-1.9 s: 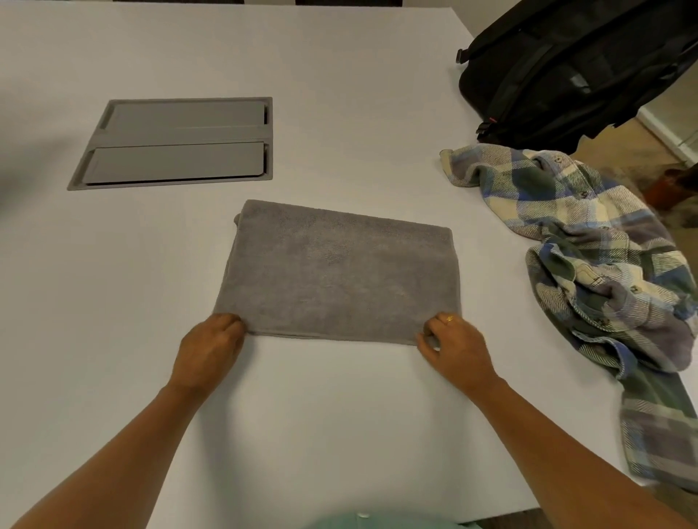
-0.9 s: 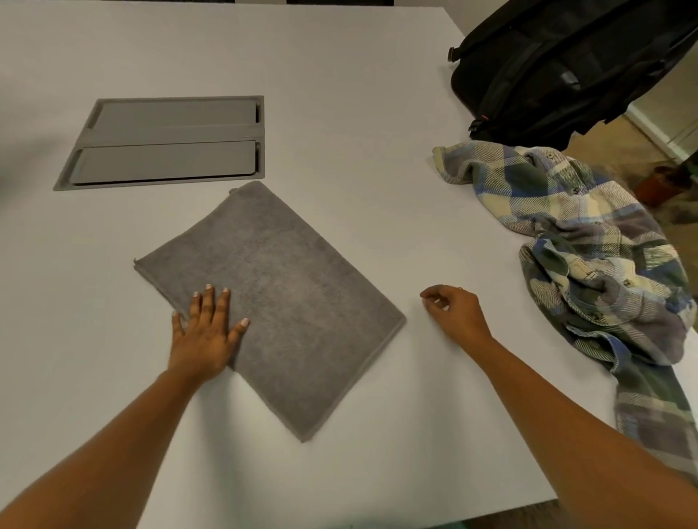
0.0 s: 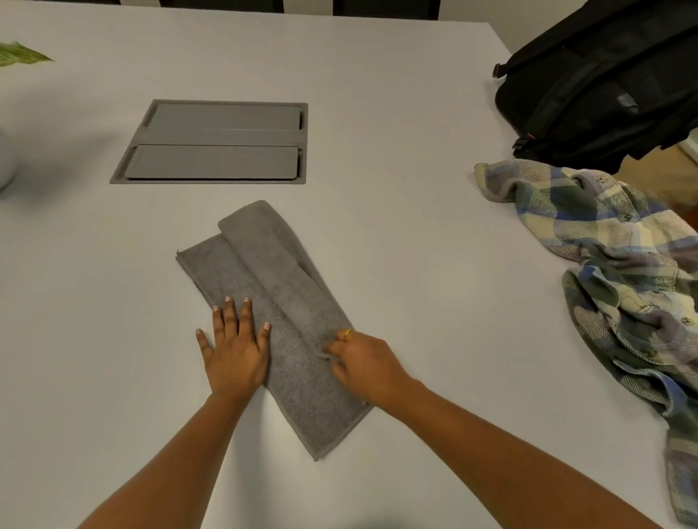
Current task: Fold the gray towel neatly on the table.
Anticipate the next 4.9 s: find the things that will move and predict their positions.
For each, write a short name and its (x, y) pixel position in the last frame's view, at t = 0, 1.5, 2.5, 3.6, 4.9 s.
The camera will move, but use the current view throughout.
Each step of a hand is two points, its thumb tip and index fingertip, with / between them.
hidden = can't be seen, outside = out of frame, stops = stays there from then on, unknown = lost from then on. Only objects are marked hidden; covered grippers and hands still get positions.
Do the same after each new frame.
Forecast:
gray towel: (286, 316) (316, 309) (348, 298) (363, 299) (360, 301)
left hand: (264, 322)/(242, 295) (265, 323)/(243, 295) (331, 314)/(312, 280) (290, 311)/(264, 281) (348, 250)/(340, 225)
right hand: (332, 351)/(320, 340) (368, 319)/(375, 279) (367, 298)/(388, 266) (435, 305)/(447, 281) (346, 241)/(348, 220)

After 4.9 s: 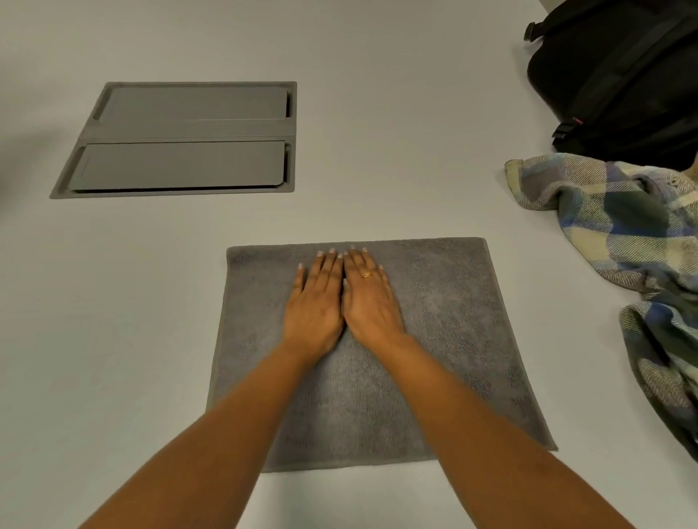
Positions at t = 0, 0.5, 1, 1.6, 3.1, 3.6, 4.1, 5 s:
gray towel: (365, 349) (365, 349) (365, 349) (366, 324) (378, 338) stops
left hand: (349, 290)/(338, 250) (335, 272)/(306, 231) (285, 256)/(258, 231) (270, 217)/(275, 218) (226, 378)/(220, 374) (224, 395)/(227, 407) (356, 395)/(340, 351) (350, 340)/(345, 294)
right hand: (346, 274)/(348, 244) (354, 258)/(362, 230) (442, 246)/(454, 226) (430, 210)/(427, 210) (526, 362)/(549, 359) (545, 365)/(547, 364) (416, 362)/(411, 347) (358, 319)/(358, 289)

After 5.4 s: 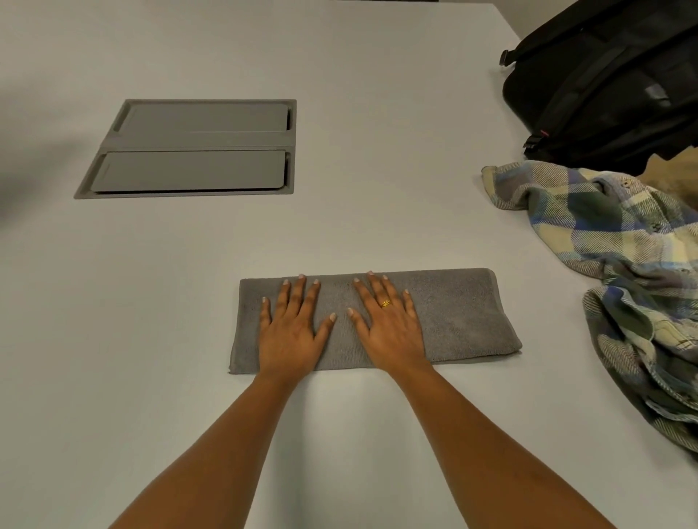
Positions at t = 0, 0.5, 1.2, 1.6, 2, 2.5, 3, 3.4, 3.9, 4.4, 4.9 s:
gray towel: (371, 320) (371, 320) (370, 323) (318, 322) (323, 319) (337, 316) (327, 315) stops
left hand: (331, 314)/(313, 277) (310, 318)/(278, 279) (296, 338)/(272, 301) (248, 335)/(241, 310) (256, 349)/(244, 325) (268, 381)/(252, 333) (270, 379)/(254, 336) (244, 368)/(240, 333) (299, 312)/(280, 282) (298, 323)/(282, 285) (295, 321)/(281, 286)
right hand: (352, 309)/(358, 275) (447, 296)/(452, 272) (468, 292)/(486, 276) (280, 306)/(289, 286) (304, 347)/(306, 307) (290, 337)/(311, 309) (279, 338)/(277, 321) (285, 312)/(287, 312) (318, 313)/(311, 293) (380, 352)/(397, 326) (403, 341)/(401, 330)

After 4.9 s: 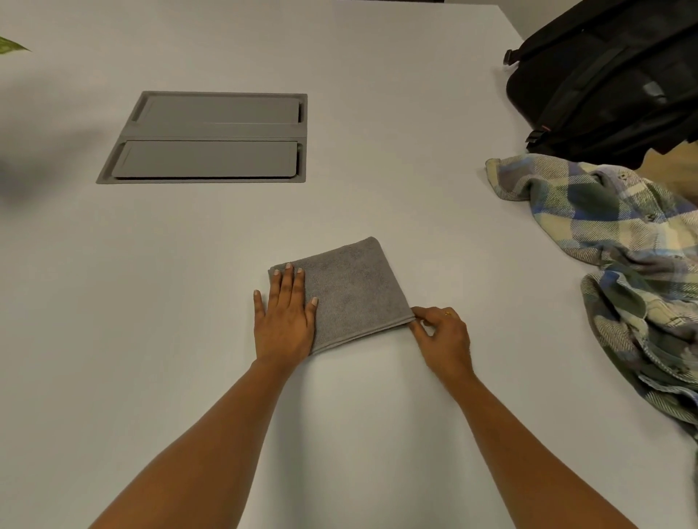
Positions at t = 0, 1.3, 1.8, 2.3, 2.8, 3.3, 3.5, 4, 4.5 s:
gray towel: (341, 296) (340, 298) (342, 297) (345, 296) (337, 293) (338, 293) (320, 293) (149, 310) (101, 310)
left hand: (311, 297)/(296, 266) (322, 303)/(299, 270) (336, 318)/(306, 310) (342, 282)/(339, 253) (330, 298)/(313, 282) (345, 298)/(324, 272) (326, 300)/(305, 262) (150, 306)/(133, 280) (145, 330)/(125, 324)
right hand: (410, 320)/(409, 309) (330, 292)/(349, 247) (341, 296)/(334, 248) (351, 282)/(384, 259) (333, 276)/(346, 242) (352, 303)/(363, 275) (332, 303)/(344, 273) (174, 327)/(177, 294) (147, 320)/(146, 288)

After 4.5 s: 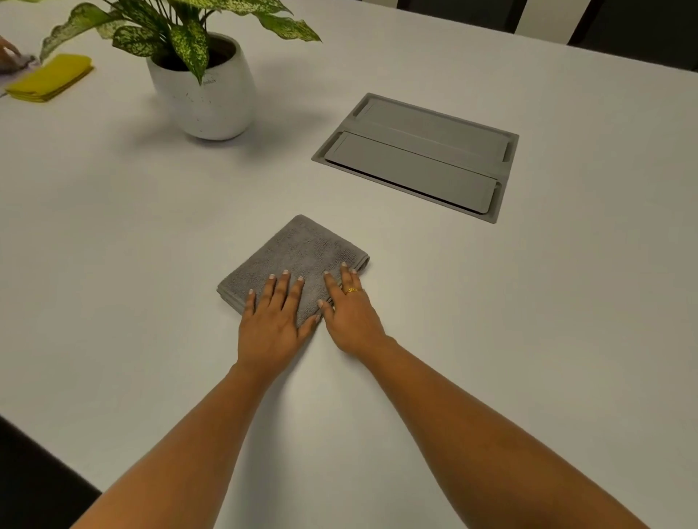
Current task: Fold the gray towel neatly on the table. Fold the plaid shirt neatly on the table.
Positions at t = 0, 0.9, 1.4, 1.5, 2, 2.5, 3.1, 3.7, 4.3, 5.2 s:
gray towel: (292, 273) (252, 245) (247, 247) stops
plaid shirt: outside outside outside outside outside outside outside outside (601, 414) (552, 384)
left hand: (321, 307)/(297, 290) (277, 279)/(252, 249) (270, 277)/(249, 243) (277, 283)/(256, 249) (426, 338)/(411, 300) outside/(673, 417) outside outside (510, 391)/(485, 345) (464, 381)/(473, 342)
right hand: (320, 297)/(327, 268) (280, 269)/(284, 240) (286, 276)/(284, 242) (296, 285)/(295, 253) (431, 349)/(436, 317) outside outside outside (520, 496)/(513, 429) (604, 411)/(608, 395)

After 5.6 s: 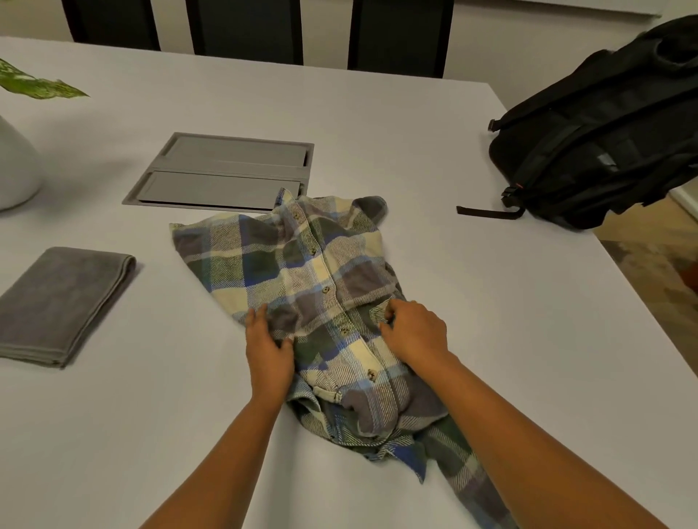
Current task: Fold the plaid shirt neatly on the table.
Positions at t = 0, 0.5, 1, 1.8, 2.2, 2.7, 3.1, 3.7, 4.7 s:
plaid shirt: (329, 316) (322, 311) (325, 312) (377, 324) (376, 328) (395, 345) (399, 345) (419, 338) (448, 345)
left hand: (286, 336)/(264, 302) (276, 321)/(237, 300) (256, 317)/(259, 279) (309, 254)/(299, 238) (331, 293)/(315, 272) (308, 302)/(303, 275) (311, 241)/(309, 225) (339, 298)/(323, 275) (395, 289)/(358, 238)
right hand: (380, 316)/(385, 310) (323, 340)/(330, 288) (327, 407)/(318, 336) (486, 219)/(482, 212) (340, 340)/(344, 288) (370, 343)/(378, 341) (363, 233)/(354, 228) (428, 290)/(443, 283) (454, 226)/(439, 203)

